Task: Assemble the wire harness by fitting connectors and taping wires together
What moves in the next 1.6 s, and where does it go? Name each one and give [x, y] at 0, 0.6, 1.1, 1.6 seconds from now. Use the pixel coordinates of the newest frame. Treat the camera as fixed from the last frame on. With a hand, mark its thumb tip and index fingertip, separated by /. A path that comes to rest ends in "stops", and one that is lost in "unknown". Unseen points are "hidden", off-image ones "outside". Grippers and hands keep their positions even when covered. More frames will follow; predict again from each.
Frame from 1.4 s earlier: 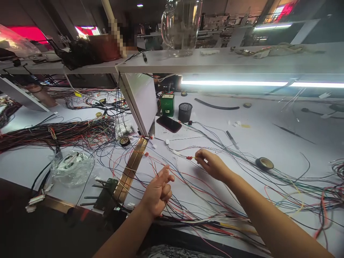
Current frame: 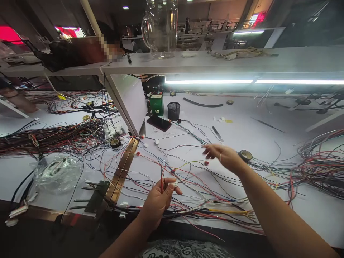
left hand: [172, 184]/[174, 183] [162, 182]/[171, 178] [165, 187]/[175, 191] [186, 210]/[186, 215]
right hand: [208, 152]/[203, 152] [210, 172]/[203, 163] [179, 210]/[174, 217] [177, 192]/[167, 178]

